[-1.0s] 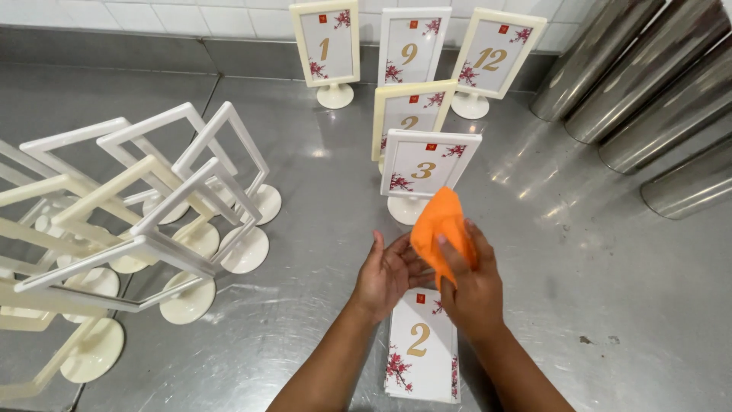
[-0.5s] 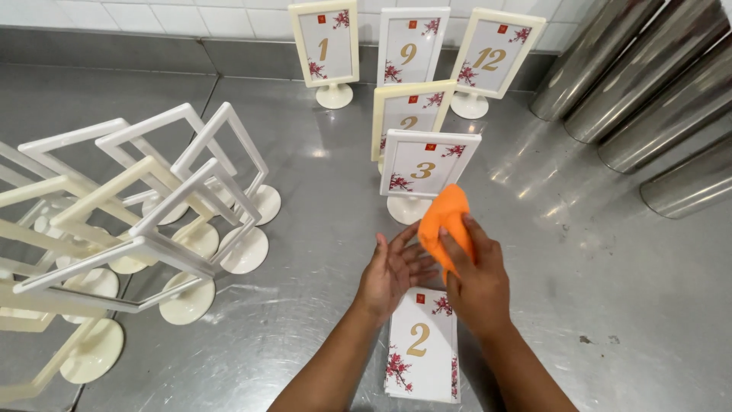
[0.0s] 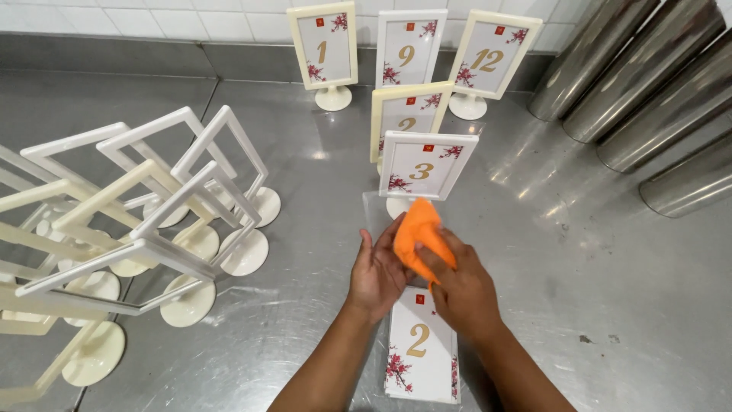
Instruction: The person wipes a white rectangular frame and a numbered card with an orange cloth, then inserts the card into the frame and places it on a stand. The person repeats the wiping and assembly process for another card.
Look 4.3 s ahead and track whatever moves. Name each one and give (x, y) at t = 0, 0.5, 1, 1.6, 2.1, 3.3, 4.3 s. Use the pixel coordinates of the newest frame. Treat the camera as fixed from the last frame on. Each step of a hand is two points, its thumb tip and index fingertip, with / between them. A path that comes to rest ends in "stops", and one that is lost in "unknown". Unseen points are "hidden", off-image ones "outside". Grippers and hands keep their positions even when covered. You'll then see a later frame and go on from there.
orange cloth: (421, 238) (431, 235) (429, 238) (489, 248) (496, 259) (477, 235) (448, 228)
clear plastic sheet: (392, 237) (382, 231) (385, 233) (396, 228) (406, 251) (405, 247) (416, 254)
left hand: (363, 228)/(407, 213) (347, 228)/(395, 210) (350, 230)/(397, 213) (365, 231)/(405, 213) (399, 239)/(392, 220) (374, 234)/(411, 216) (384, 243)/(435, 231)
right hand: (443, 277)/(421, 250) (451, 263)/(430, 244) (450, 264)/(432, 250) (459, 244)/(476, 220) (423, 287)/(428, 277) (484, 249)/(493, 212) (472, 263)/(446, 240)

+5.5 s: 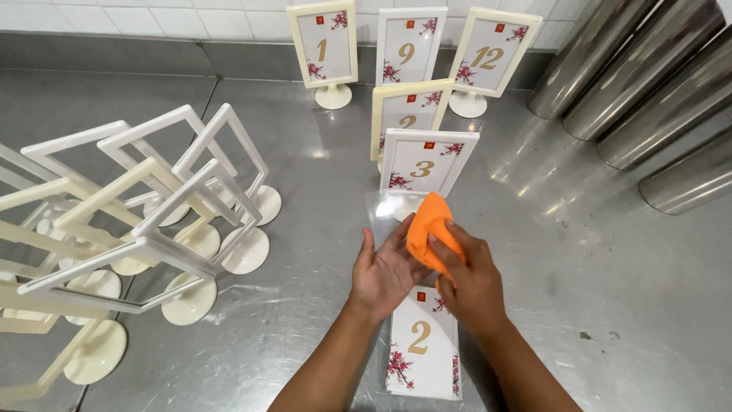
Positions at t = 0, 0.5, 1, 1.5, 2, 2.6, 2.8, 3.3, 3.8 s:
orange cloth: (432, 231) (419, 238) (419, 239) (425, 237) (445, 231) (443, 232) (428, 234) (397, 249) (389, 260)
clear plastic sheet: (397, 237) (388, 231) (382, 228) (381, 226) (402, 238) (411, 245) (412, 250) (400, 238) (384, 229)
left hand: (361, 230)/(414, 216) (361, 226)/(407, 209) (351, 224)/(397, 206) (347, 226)/(396, 206) (365, 232)/(418, 219) (380, 234)/(437, 231) (388, 239)/(439, 241) (365, 229)/(417, 217) (352, 224)/(399, 208)
right hand: (451, 265)/(430, 240) (438, 270)/(418, 248) (448, 270)/(419, 249) (448, 270)/(422, 249) (458, 264)/(443, 235) (458, 269)/(444, 247) (446, 263)/(426, 245) (421, 273)/(397, 264) (425, 287)/(383, 274)

